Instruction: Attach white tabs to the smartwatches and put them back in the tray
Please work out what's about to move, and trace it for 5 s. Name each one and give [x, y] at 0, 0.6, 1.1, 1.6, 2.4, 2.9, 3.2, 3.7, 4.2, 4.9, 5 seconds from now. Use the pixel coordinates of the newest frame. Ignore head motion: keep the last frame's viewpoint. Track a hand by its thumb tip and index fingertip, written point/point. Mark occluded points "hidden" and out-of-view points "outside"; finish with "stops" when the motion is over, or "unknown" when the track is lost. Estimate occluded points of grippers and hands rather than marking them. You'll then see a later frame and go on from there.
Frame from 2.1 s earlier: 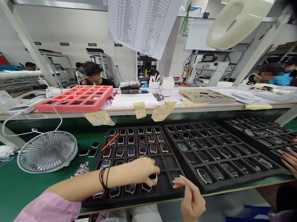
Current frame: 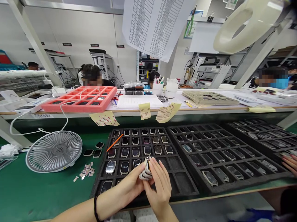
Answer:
stack of silver smartwatches: [146, 171] [139, 167] [140, 187] [135, 175] [127, 176] [128, 174] [126, 174] [126, 181] [120, 202] [117, 200] [119, 194]
left hand: [146, 161]/[150, 164] [145, 173]/[147, 164] [135, 196]/[144, 186] [129, 181]/[140, 169] [86, 175]/[91, 172] [90, 171]/[95, 170] [103, 185]/[110, 180] [110, 196]/[113, 193] [107, 219]/[104, 211] [95, 179]/[92, 179] [89, 178]/[89, 176]
right hand: [147, 173]/[150, 163] [148, 178]/[153, 163] [159, 180]/[156, 170] [133, 179]/[134, 163] [129, 168]/[124, 166] [129, 166]/[126, 163] [127, 165]/[121, 160] [125, 172]/[121, 164] [118, 196]/[114, 183] [114, 190]/[115, 176] [117, 186]/[118, 172]

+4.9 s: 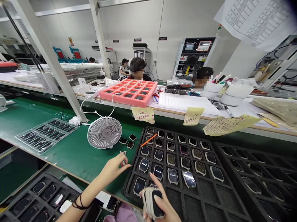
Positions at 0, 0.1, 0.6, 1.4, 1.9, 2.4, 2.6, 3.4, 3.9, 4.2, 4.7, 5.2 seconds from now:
stack of silver smartwatches: [154, 203] [157, 198] [157, 199] [160, 194] [168, 187] [171, 187] [171, 188] [171, 189] [177, 191] [170, 186] [172, 186] [172, 187]
left hand: [131, 167]/[128, 166] [124, 163]/[124, 161] [123, 165]/[124, 164] [126, 164]/[128, 166] [157, 177]/[161, 178] [158, 177]/[161, 175] [160, 177]/[162, 177] [165, 178]/[167, 179] [167, 195]/[173, 180] [135, 164]/[139, 163] [127, 161]/[129, 162] [145, 167]/[148, 163]
right hand: [154, 193]/[150, 174] [158, 190]/[153, 171] [159, 189]/[154, 171] [164, 184]/[159, 169] [172, 183]/[173, 164] [174, 185]/[175, 166] [174, 187]/[175, 167] [171, 192]/[178, 173] [178, 192]/[183, 172] [172, 182]/[173, 165] [175, 181]/[175, 165] [176, 184]/[176, 165]

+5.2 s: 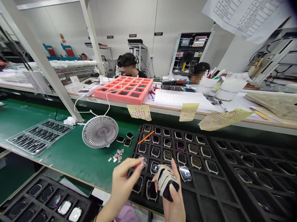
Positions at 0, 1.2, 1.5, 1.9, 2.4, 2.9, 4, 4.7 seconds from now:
stack of silver smartwatches: [168, 184] [176, 180] [170, 177] [170, 177] [172, 179] [171, 180] [177, 179] [178, 180]
small white tab: hidden hidden hidden hidden [122, 153] [163, 171] hidden hidden
left hand: [141, 165]/[144, 161] [161, 184]/[172, 175] [123, 158]/[124, 158] [119, 160]/[120, 161] [120, 157]/[121, 159] [164, 173]/[166, 172] [166, 188]/[173, 174] [165, 188]/[174, 175]
right hand: [171, 180]/[172, 162] [175, 182]/[186, 166] [171, 176]/[179, 158] [173, 175]/[179, 159] [175, 177]/[179, 161] [171, 180]/[178, 163] [177, 182]/[190, 169] [178, 181]/[190, 166]

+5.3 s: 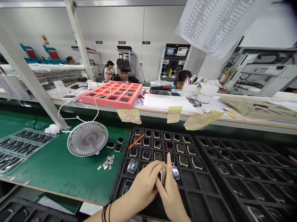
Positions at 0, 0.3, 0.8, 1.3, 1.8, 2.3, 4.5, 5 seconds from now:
stack of silver smartwatches: [161, 176] [160, 175] [158, 188] [159, 189] [169, 179] [168, 183] hidden hidden
silver smartwatch: hidden hidden hidden hidden [142, 173] [137, 168] [135, 175] [135, 176]
left hand: [154, 182]/[165, 165] [156, 177]/[164, 165] [163, 200]/[167, 178] [164, 200]/[171, 180] [151, 172]/[150, 162] [139, 166]/[145, 160] [141, 175]/[146, 174] [142, 175]/[147, 174]
right hand: [158, 174]/[168, 155] [156, 177]/[168, 156] [159, 189]/[153, 173] [157, 191]/[156, 177] [164, 182]/[163, 170] [160, 186]/[161, 174] unknown

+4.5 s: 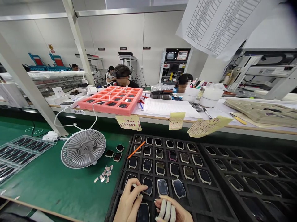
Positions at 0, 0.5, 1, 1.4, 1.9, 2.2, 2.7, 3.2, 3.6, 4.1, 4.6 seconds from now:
stack of silver smartwatches: hidden hidden hidden [194, 204] [196, 205] outside [231, 199] [210, 194] [207, 199] [218, 204] [218, 202]
silver smartwatch: [134, 192] [134, 192] [135, 195] [163, 218] stops
silver smartwatch: hidden hidden hidden hidden hidden hidden [199, 188] [191, 213] outside stops
silver smartwatch: [143, 213] [143, 213] [143, 213] [143, 213] [143, 213] [143, 213] [143, 213] [144, 213] [144, 213] [144, 214] [134, 201]
left hand: [141, 193]/[147, 190] [141, 192]/[147, 190] [142, 193]/[148, 191] [168, 218]/[175, 217] outside/[178, 204] outside/[220, 216] [208, 207]/[208, 185] outside/[198, 198] outside/[193, 216] outside/[152, 207] [130, 210]/[141, 195]

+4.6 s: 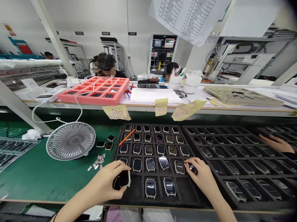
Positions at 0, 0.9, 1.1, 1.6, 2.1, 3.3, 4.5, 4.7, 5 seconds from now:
stack of silver smartwatches: [192, 168] [183, 152] stops
silver smartwatch: [124, 179] [116, 183] [122, 181] [131, 182] [137, 178] [141, 177] [142, 180] [143, 181] [144, 179]
silver smartwatch: [117, 184] [116, 186] [122, 181] [124, 184] [131, 179] [136, 177] [137, 180] [137, 181] [139, 179]
left hand: [121, 186]/[131, 173] [112, 191]/[123, 175] [119, 185]/[127, 171] [106, 169]/[108, 163] [98, 160]/[99, 161] [132, 172]/[131, 176] [103, 157]/[104, 155] [103, 158]/[103, 157] [105, 156]/[104, 158]
right hand: [187, 164]/[185, 164] [172, 167]/[170, 160] [142, 180]/[141, 162] [127, 176]/[126, 165] [133, 170]/[133, 161] [141, 173]/[141, 160] [142, 171]/[144, 154] [143, 170]/[144, 155] [144, 167]/[145, 153]

